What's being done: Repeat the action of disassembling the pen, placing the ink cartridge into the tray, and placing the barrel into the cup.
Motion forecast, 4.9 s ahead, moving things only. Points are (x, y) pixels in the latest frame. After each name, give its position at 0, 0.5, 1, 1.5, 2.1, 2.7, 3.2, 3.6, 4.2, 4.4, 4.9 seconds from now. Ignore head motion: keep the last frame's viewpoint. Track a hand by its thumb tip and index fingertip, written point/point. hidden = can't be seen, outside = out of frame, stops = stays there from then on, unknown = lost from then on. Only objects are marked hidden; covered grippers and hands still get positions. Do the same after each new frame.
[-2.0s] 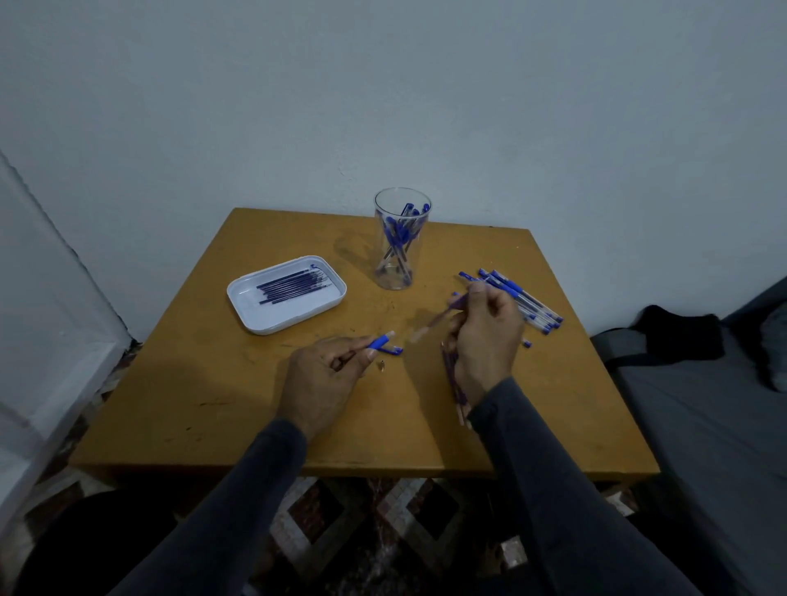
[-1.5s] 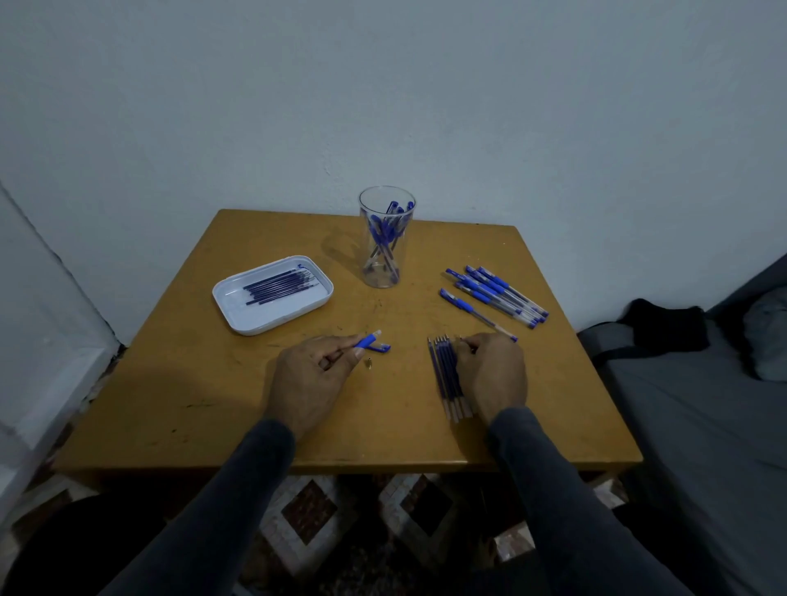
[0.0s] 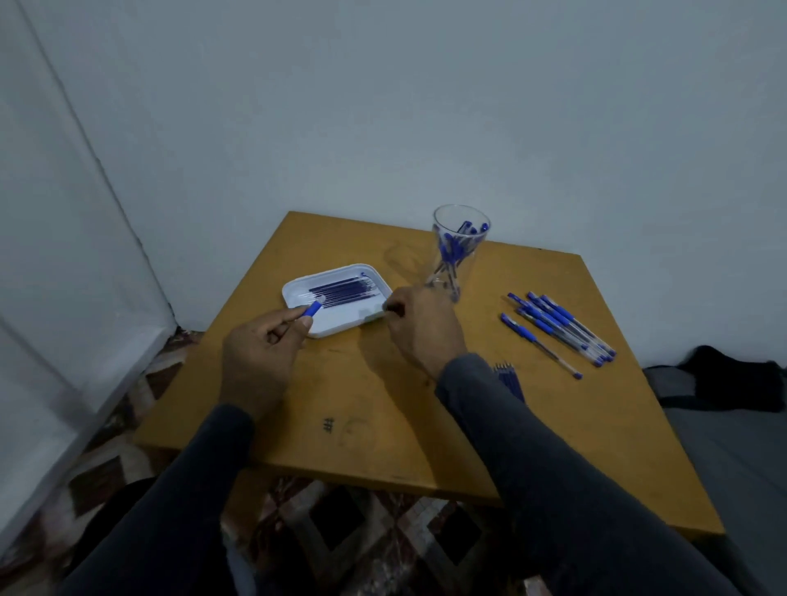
clear pen barrel with blue grip: (299, 317) (248, 321) (252, 321) (363, 329) (421, 365) (415, 369) (413, 366) (408, 362) (410, 364) stops
thin blue ink cartridge: hidden hidden hidden (415, 332) (505, 326) (495, 330) (459, 339) (437, 343) (441, 344) hidden hidden
small silver pen tip: (428, 382) (428, 382) (428, 382) (428, 382) (428, 382) (428, 382) (428, 382) (428, 382) (460, 337) (450, 343) (446, 350)
left hand: (303, 316)/(302, 304) (250, 317)/(252, 305) (255, 316)/(255, 304) (367, 331)/(366, 317) (424, 367)/(428, 347) (421, 368)/(424, 350) (418, 368)/(420, 349) (412, 361)/(414, 343) (415, 364)/(418, 347) stops
right hand: (392, 310)/(385, 307) (338, 299)/(327, 297) (333, 292)/(326, 284) (427, 306)/(406, 306) (486, 335)/(480, 339) (472, 338)/(466, 339) (454, 342)/(451, 354) (445, 367)/(438, 360) (466, 337)/(460, 333) (456, 341)/(449, 340) (454, 348)/(447, 350)

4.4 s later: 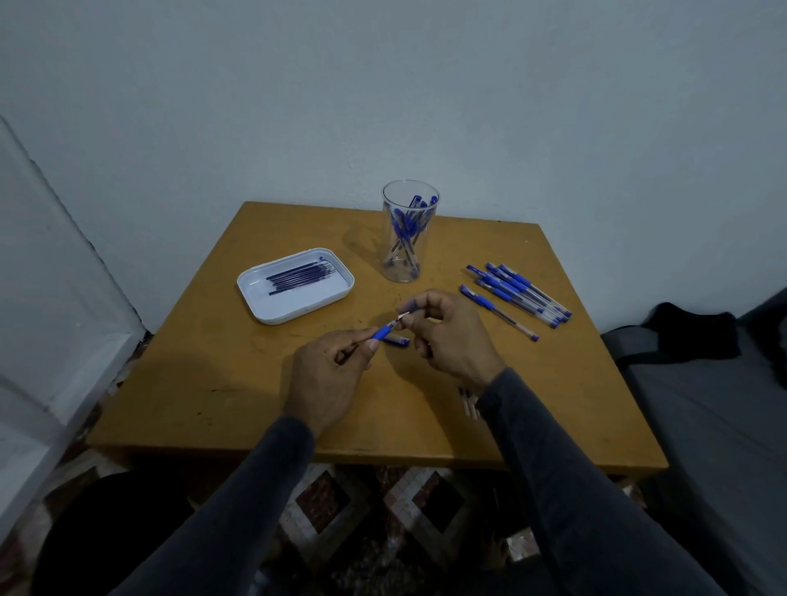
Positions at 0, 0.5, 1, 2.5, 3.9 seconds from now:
blue pen cap: (397, 342) (397, 342) (397, 342) (397, 342) (403, 319)
right hand: (409, 314)/(402, 313) (408, 320)/(401, 323) (399, 308)/(402, 334) (395, 321)/(397, 327) (403, 321)/(396, 305)

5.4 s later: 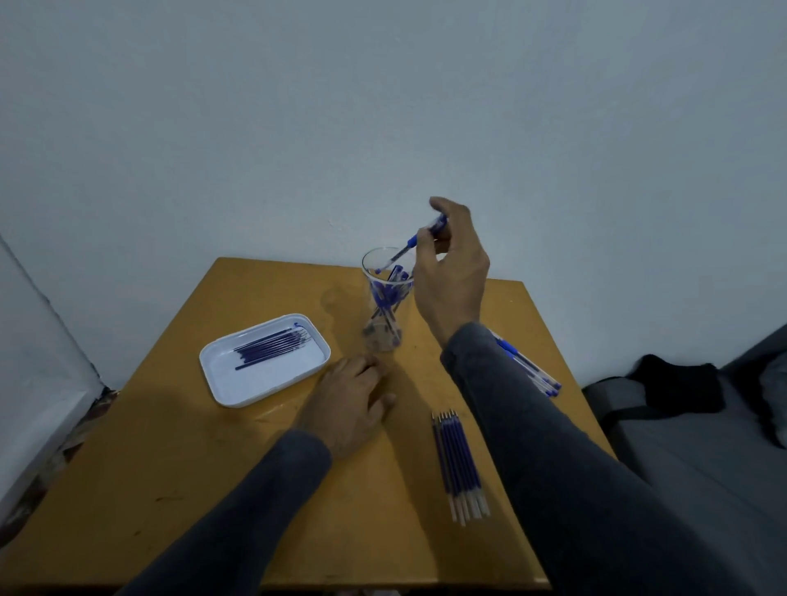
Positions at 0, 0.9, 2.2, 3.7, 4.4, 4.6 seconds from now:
clear pen barrel with blue grip: (479, 387) (479, 387) (407, 437) (363, 447) (332, 428) (338, 431)
blue pen cap: (453, 365) (453, 365) (415, 379) (394, 421) (386, 427) (382, 423)
left hand: (393, 388)/(387, 357) (391, 389)/(387, 366) (385, 403)/(390, 397) (374, 436)/(384, 450) (337, 421)/(335, 395) (347, 428)/(343, 397)
right hand: (430, 231)/(432, 204) (446, 283)/(441, 284) (407, 396)/(413, 397) (391, 419)/(380, 422) (384, 425)/(392, 411) (378, 418)/(383, 412)

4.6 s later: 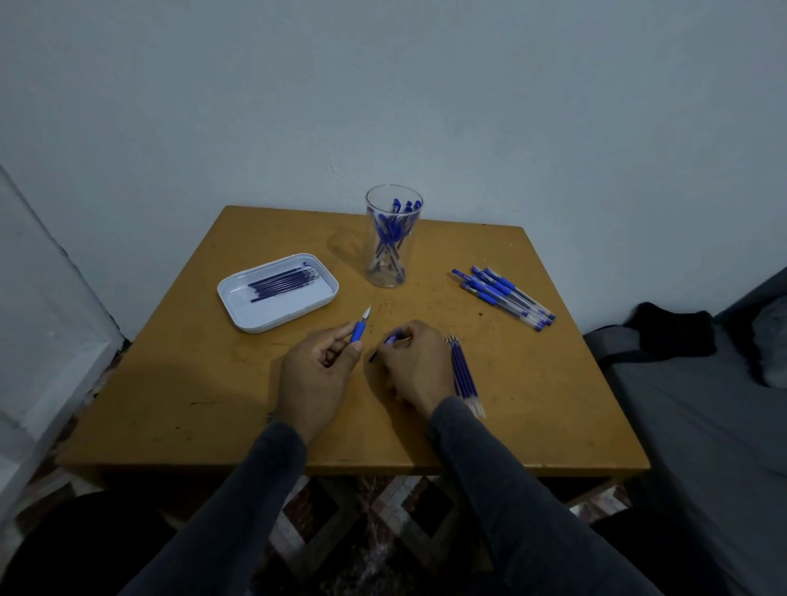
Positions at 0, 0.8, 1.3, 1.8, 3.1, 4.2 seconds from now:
clear pen barrel with blue grip: (348, 342) (362, 353) (362, 354) (362, 353) (357, 349) (365, 355)
thin blue ink cartridge: hidden hidden hidden hidden (380, 321) (475, 362)
small silver pen tip: (366, 313) (387, 333) (389, 330) (387, 332) hidden (380, 365)
left hand: (357, 343)/(352, 318) (366, 355)/(372, 335) (370, 357)/(375, 336) (369, 355)/(372, 336) (365, 350)/(366, 327) (370, 357)/(375, 338)
right hand: (384, 340)/(389, 335) (388, 328)/(378, 330) (385, 331)/(383, 317) (385, 325)/(390, 332) (388, 325)/(378, 331) (472, 342)/(466, 339)

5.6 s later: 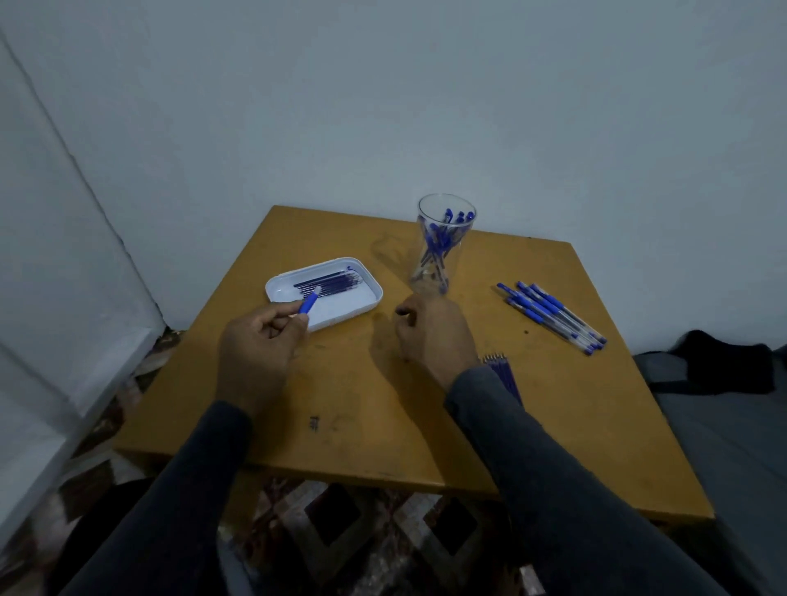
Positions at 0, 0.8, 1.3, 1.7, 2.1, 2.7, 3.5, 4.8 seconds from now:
clear pen barrel with blue grip: (296, 313) (237, 319) (250, 315) (352, 332) (407, 355) (406, 361) stops
thin blue ink cartridge: hidden hidden hidden (394, 306) (492, 301) (482, 315) (476, 330) (443, 342)
small silver pen tip: (423, 378) (423, 378) (423, 378) (423, 378) (423, 378) (423, 378) (423, 378) (457, 337)
left hand: (300, 315)/(302, 303) (238, 318)/(241, 304) (251, 315)/(253, 300) (358, 335)/(358, 321) (409, 356)/(416, 336) (410, 365)/(417, 342) stops
right hand: (399, 313)/(397, 306) (306, 294)/(297, 294) (313, 273)/(306, 270) (415, 302)/(402, 288) (467, 317)/(457, 322) (461, 326)/(454, 332) (451, 338)/(443, 345) (461, 338)/(454, 333)

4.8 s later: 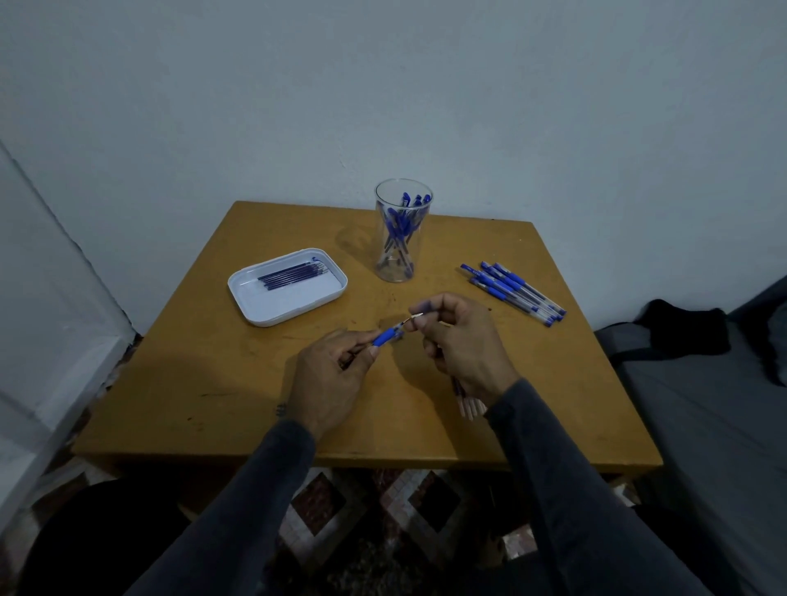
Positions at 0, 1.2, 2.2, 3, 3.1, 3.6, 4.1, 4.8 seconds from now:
clear pen barrel with blue grip: (370, 344) (369, 346) (350, 332) (366, 342) (366, 341) (369, 343) (371, 342) (406, 275)
blue pen cap: hidden hidden (388, 336) (412, 304) (416, 305) (402, 315) (398, 318) (437, 238)
small silver pen tip: (417, 316) (402, 328) (375, 298) (399, 319) (397, 318) hidden hidden hidden
left hand: (372, 346)/(378, 325) (373, 348)/(380, 328) (353, 332)/(351, 310) (367, 344)/(368, 320) (368, 344)/(369, 319) (372, 346)/(375, 321) (365, 347)/(374, 326) (379, 330)/(374, 296)
right hand: (421, 317)/(414, 313) (400, 322)/(401, 326) (399, 331)/(397, 313) (420, 309)/(411, 290) (424, 310)/(416, 286) (406, 319)/(414, 306) (398, 327)/(408, 312) (420, 250)/(447, 226)

